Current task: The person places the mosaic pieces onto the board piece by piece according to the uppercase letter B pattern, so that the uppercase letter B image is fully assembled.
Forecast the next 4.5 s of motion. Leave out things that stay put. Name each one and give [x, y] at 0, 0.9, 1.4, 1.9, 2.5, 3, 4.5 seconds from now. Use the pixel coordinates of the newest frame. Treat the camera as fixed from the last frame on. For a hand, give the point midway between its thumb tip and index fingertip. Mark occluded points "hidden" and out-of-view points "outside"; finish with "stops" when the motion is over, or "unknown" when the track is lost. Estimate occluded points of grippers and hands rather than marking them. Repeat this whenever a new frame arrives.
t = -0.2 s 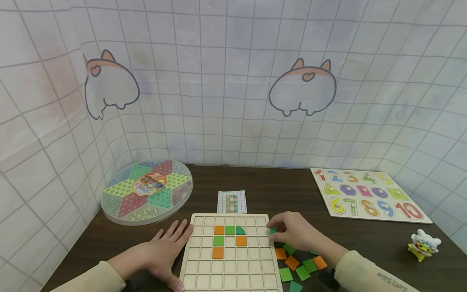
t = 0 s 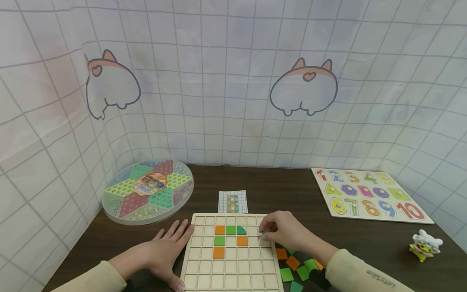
dark green quarter-circle tile: [262, 232] [245, 252] stops
right hand: [259, 233] [246, 246] [242, 248] [242, 249] [241, 250] [245, 250] [286, 246]

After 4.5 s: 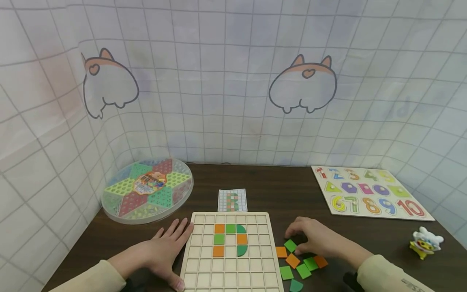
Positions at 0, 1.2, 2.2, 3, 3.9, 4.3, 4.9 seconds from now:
light green square tile: [290, 246] [247, 243] [230, 251] stops
right hand: [286, 244] [247, 242] [232, 250] [229, 250] [281, 238] [298, 255] [305, 259]

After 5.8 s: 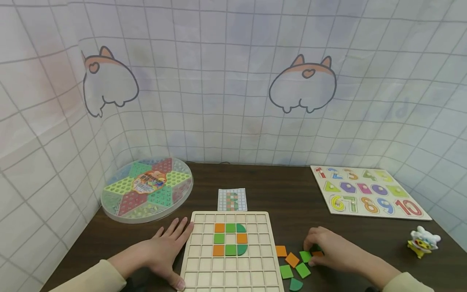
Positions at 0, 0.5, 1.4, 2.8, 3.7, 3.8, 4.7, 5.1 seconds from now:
light green square tile: [306, 256] [291, 240] [223, 260] [217, 263] stops
right hand: [303, 256] [287, 240] [226, 257] [218, 262] [244, 250] [253, 245] [276, 249] [278, 247]

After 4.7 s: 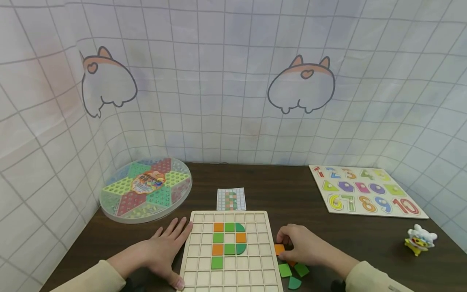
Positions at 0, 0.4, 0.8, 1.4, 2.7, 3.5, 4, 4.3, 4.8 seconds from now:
orange square tile: [279, 249] [281, 246] [275, 242] [245, 251] [229, 262] stops
right hand: [275, 248] [277, 246] [271, 242] [244, 250] [230, 262] [229, 260] [239, 251] [271, 232] [309, 232]

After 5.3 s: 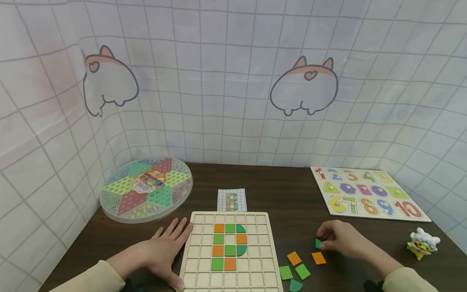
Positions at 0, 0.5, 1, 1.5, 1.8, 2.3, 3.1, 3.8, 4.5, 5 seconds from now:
dark green quarter-circle tile: [319, 243] [317, 239] [315, 236] [276, 216] [276, 216] [276, 218] [276, 224] [267, 222] [246, 260] [242, 265]
right hand: [314, 237] [312, 236] [310, 235] [298, 225] [279, 218] [271, 219] [272, 225] [260, 221] [243, 254] [240, 260]

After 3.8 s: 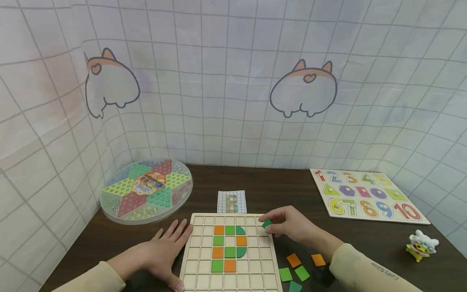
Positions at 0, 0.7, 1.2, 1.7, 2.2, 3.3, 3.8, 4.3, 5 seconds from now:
dark green quarter-circle tile: [267, 224] [245, 262] [242, 266] stops
right hand: [260, 222] [243, 256] [240, 262] [241, 263] [241, 263] [288, 250] stops

